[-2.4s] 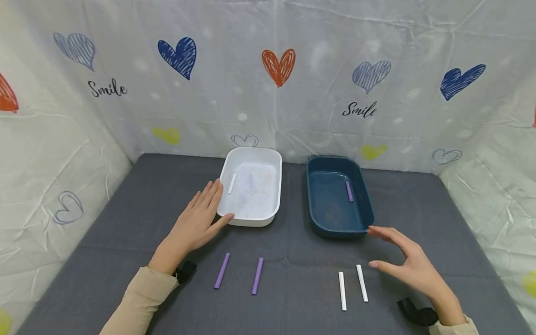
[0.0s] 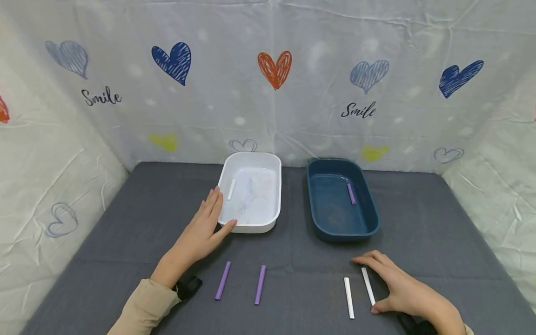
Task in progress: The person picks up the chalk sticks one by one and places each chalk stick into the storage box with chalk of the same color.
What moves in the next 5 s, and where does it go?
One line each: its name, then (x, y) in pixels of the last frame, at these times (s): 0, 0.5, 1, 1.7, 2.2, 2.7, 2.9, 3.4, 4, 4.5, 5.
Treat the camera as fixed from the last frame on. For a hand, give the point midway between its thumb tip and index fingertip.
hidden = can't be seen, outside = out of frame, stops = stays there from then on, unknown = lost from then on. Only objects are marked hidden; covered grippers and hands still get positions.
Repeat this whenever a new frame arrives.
white chalk stick: (368, 287) (365, 283) (359, 275) (344, 255) (333, 236) (328, 220) (325, 218) (323, 214) (316, 209) (307, 203) (292, 195)
right hand: (340, 280) (339, 277) (333, 268) (322, 251) (311, 233) (306, 218) (305, 213) (302, 211) (296, 207) (288, 199) (272, 192)

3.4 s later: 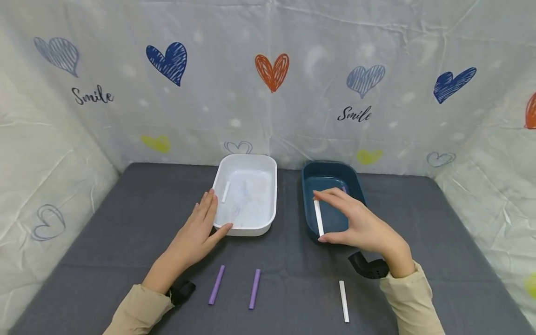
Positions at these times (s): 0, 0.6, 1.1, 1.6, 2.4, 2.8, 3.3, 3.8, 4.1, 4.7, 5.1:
white chalk stick: (319, 218) (312, 212) (304, 206) (288, 198) (267, 193) (259, 189) (247, 187) (243, 189) (242, 187) (242, 182) (241, 187)
right hand: (298, 214) (293, 210) (284, 202) (268, 195) (249, 190) (241, 187) (231, 184) (226, 186) (227, 183) (227, 179) (223, 184)

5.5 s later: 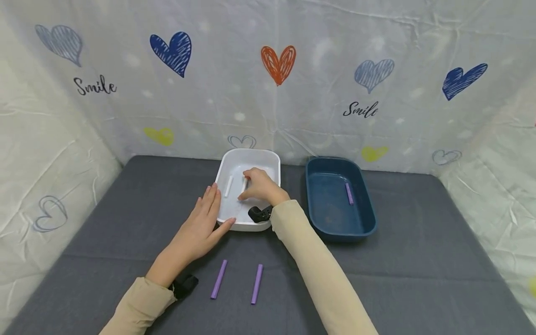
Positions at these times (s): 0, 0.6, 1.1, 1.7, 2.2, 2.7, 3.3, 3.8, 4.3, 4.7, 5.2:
right hand: (227, 185) (227, 186) (226, 185) (227, 186) (225, 185) (226, 185) (224, 180) (223, 167) (222, 165) (225, 165) (244, 170)

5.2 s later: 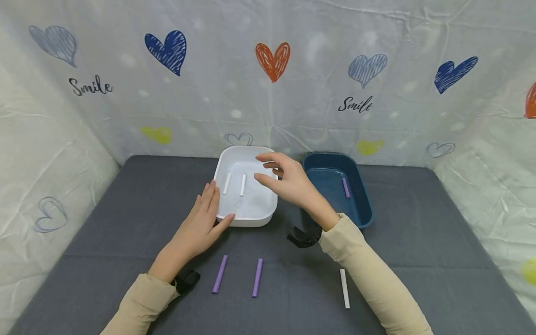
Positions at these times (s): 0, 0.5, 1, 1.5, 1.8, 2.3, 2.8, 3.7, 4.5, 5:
right hand: (241, 167) (265, 177) (289, 197) (321, 219) (331, 231) (320, 270) (319, 285) (318, 285) (318, 282) (315, 279)

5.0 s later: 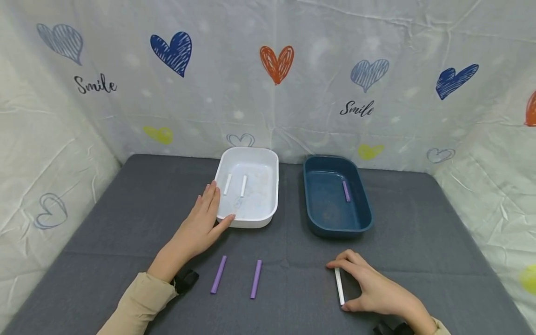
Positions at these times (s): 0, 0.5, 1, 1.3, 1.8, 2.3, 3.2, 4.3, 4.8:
white chalk stick: (339, 286) (335, 282) (330, 276) (325, 274) (320, 265) (311, 251) (294, 233) (274, 209) (268, 196)
right hand: (315, 281) (311, 278) (306, 272) (302, 269) (296, 261) (288, 247) (271, 230) (254, 208) (250, 193)

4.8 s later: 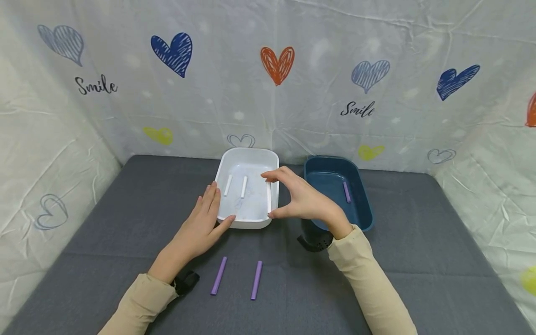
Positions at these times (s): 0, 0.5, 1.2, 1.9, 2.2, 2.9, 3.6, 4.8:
white chalk stick: (269, 197) (264, 191) (261, 192) (262, 186) (261, 184) hidden hidden (261, 198)
right hand: (250, 194) (247, 189) (244, 188) (245, 183) (245, 182) (244, 187) (244, 191) (237, 186)

